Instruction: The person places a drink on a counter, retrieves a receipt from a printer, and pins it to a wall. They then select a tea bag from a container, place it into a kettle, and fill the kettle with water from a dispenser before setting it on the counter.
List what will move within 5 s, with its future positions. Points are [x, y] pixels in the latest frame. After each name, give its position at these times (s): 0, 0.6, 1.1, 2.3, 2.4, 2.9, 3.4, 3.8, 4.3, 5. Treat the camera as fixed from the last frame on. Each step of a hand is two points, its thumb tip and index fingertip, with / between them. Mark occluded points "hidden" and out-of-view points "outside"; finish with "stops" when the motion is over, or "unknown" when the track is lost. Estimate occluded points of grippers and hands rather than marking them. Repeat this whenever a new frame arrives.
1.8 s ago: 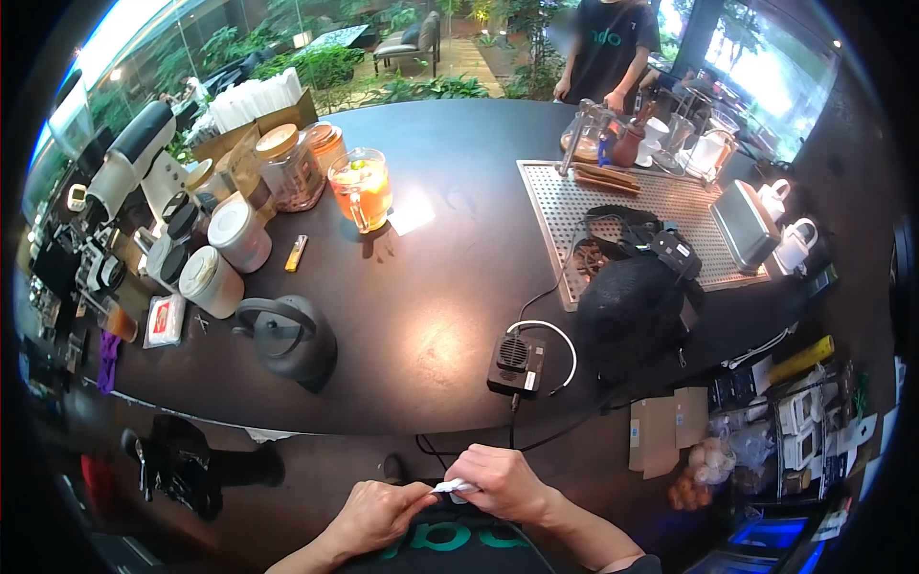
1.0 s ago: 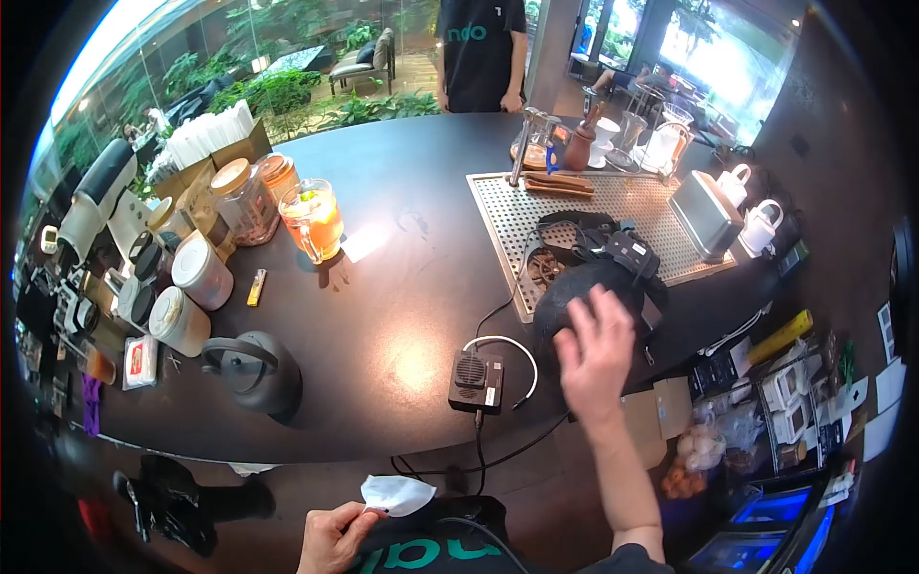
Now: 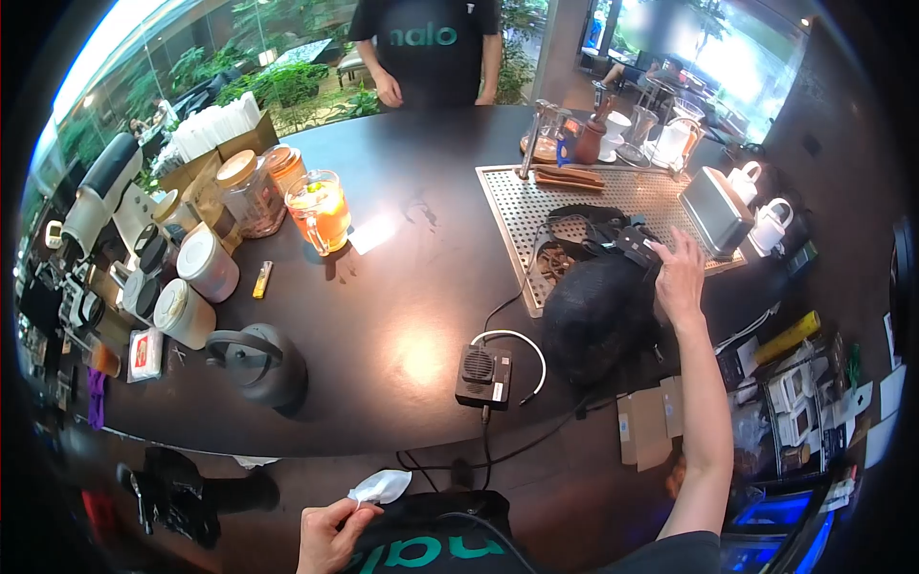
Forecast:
white tea bag: [381, 486] [309, 477] [187, 481] [180, 412] [175, 406] [193, 369] [201, 377] [227, 387] [206, 378] hidden
black kettle: [263, 367] [263, 367] [250, 381] [220, 381] stops
round black kettle lid: [248, 359] [248, 359] [248, 359] [234, 368] [235, 364] [303, 388] [282, 385] [289, 392] [242, 371] [235, 374]
left hand: [371, 509]/[371, 514] [308, 510]/[308, 501] [179, 495]/[187, 491] [144, 414]/[159, 413] [139, 409]/[157, 407] [179, 391]/[186, 400] [191, 382]/[186, 385] [217, 396]/[223, 393] [193, 375]/[192, 379] [201, 385]/[200, 390]
right hand: [671, 261]/[660, 244] [381, 408]/[372, 400] [234, 343]/[241, 330] [214, 367]/[217, 355] [219, 366]/[221, 353] [279, 391]/[276, 376] [258, 384]/[255, 373] [264, 393]/[263, 382] [219, 372]/[214, 359] [222, 373]/[217, 348]

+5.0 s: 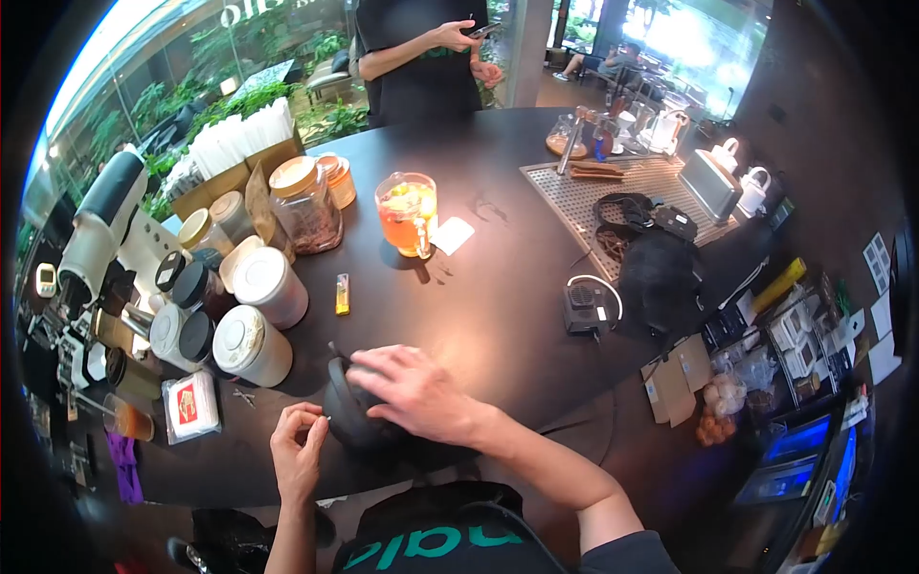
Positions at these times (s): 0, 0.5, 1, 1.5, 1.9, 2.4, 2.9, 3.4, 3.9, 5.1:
black kettle: [363, 409] [363, 409] [364, 402] outside hidden hidden hidden hidden hidden hidden
left hand: [324, 421]/[322, 428] [326, 426]/[324, 433] [345, 434]/[344, 440] outside unknown
right hand: [381, 395]/[374, 366] [527, 269]/[522, 259] [348, 405]/[341, 416] outside unknown

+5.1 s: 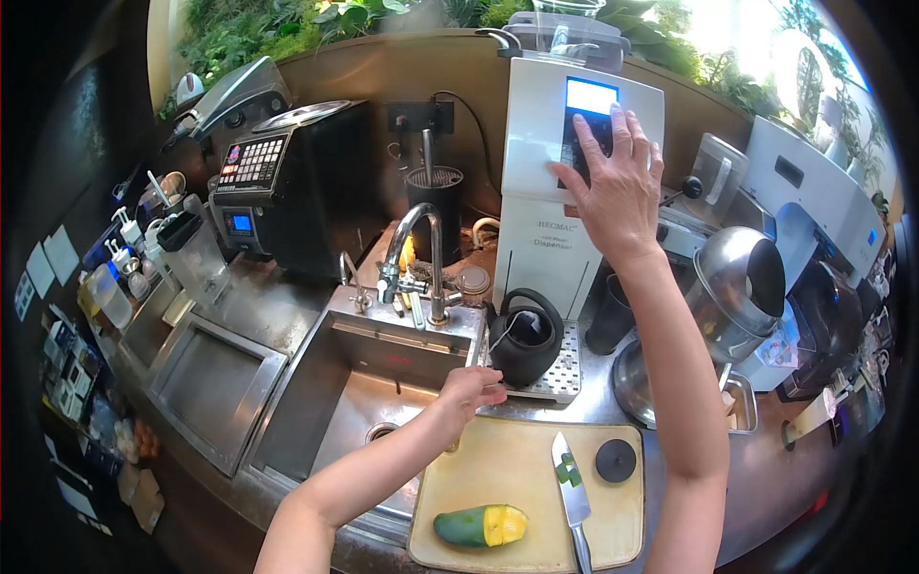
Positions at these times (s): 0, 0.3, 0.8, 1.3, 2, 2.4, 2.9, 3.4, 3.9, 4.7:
white tea bag: [527, 320] [528, 319] [531, 321] [529, 326] [529, 327] [529, 331] [435, 372] [329, 441] [315, 461] [312, 462]
black kettle: [524, 340] [524, 340] [524, 340] [524, 340] [524, 340] [528, 344] [433, 386] [321, 449] [313, 476] [316, 470]
left hand: [498, 372]/[496, 373] [498, 377]/[494, 379] [512, 341]/[498, 329] [512, 341]/[502, 337] [511, 341]/[501, 340] [508, 342]/[499, 341] [407, 395]/[402, 395] [305, 450]/[303, 447] [294, 472]/[292, 471] [296, 484]/[294, 483]
right hand: [558, 168]/[581, 119] [569, 204]/[590, 164] [617, 263]/[620, 256] [580, 164]/[590, 122] [581, 265]/[589, 261] [549, 322]/[563, 314] [452, 379]/[463, 373] [325, 436]/[336, 437] [313, 459]/[322, 458] [320, 475]/[331, 469]

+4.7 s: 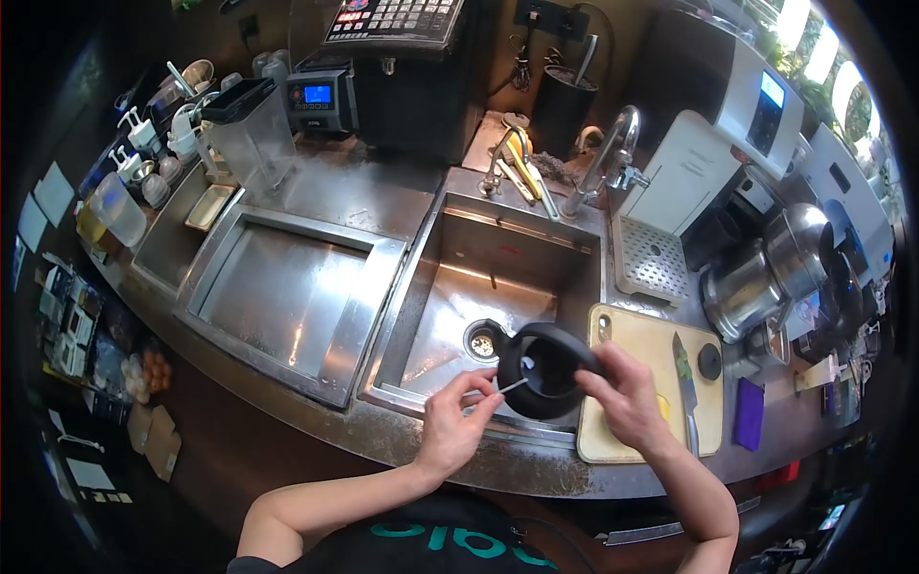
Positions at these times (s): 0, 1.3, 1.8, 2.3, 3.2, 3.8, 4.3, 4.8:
black kettle: [543, 373] [559, 385] [561, 381] [551, 380] [549, 381] [535, 379] stops
left hand: [504, 399]/[498, 398] [532, 402]/[533, 408] [530, 404]/[533, 408] [522, 404]/[525, 408] [518, 405]/[521, 409] [507, 405]/[511, 408] stops
right hand: [577, 375]/[582, 366] [512, 325]/[514, 317] [510, 318]/[505, 309] [510, 322]/[514, 319] [495, 319]/[499, 314] [484, 320]/[492, 317] [481, 325]/[487, 321] [488, 327]/[493, 319]

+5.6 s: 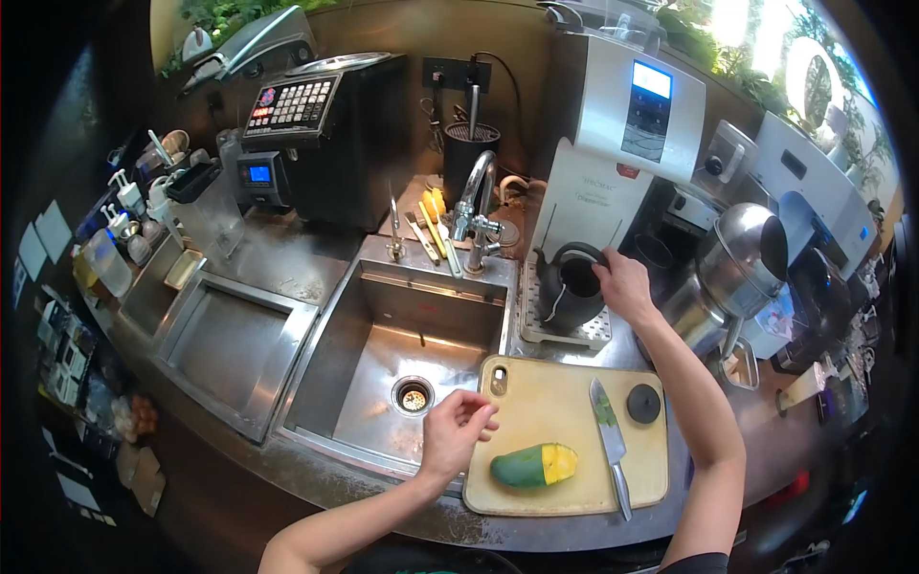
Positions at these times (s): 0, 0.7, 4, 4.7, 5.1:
black kettle: [572, 290] [593, 286] hidden hidden hidden
left hand: [491, 407]/[488, 406] [415, 457]/[414, 457] outside unknown
right hand: [595, 266]/[602, 259] [640, 205]/[650, 189] [216, 542]/[219, 545] [192, 555]/[196, 557] unknown

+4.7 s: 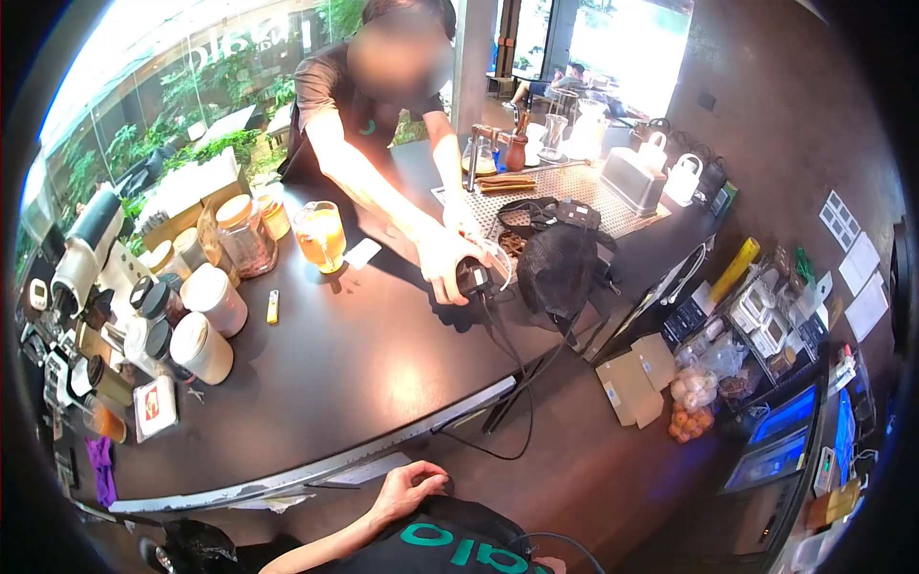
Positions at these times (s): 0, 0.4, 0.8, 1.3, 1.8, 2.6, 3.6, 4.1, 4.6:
long black cable: [514, 456] [514, 456] [514, 456] [537, 422] [610, 361] [572, 352] stops
left hand: [442, 478]/[444, 476] [430, 435]/[433, 433] [434, 423]/[437, 421] [487, 419]/[487, 421] [500, 417]/[499, 419] [432, 468]/[429, 469] unknown
right hand: [540, 561]/[536, 567] [572, 422]/[566, 421] [563, 369]/[556, 375] [541, 406]/[537, 416] [620, 300]/[617, 309] [637, 300]/[640, 286] unknown

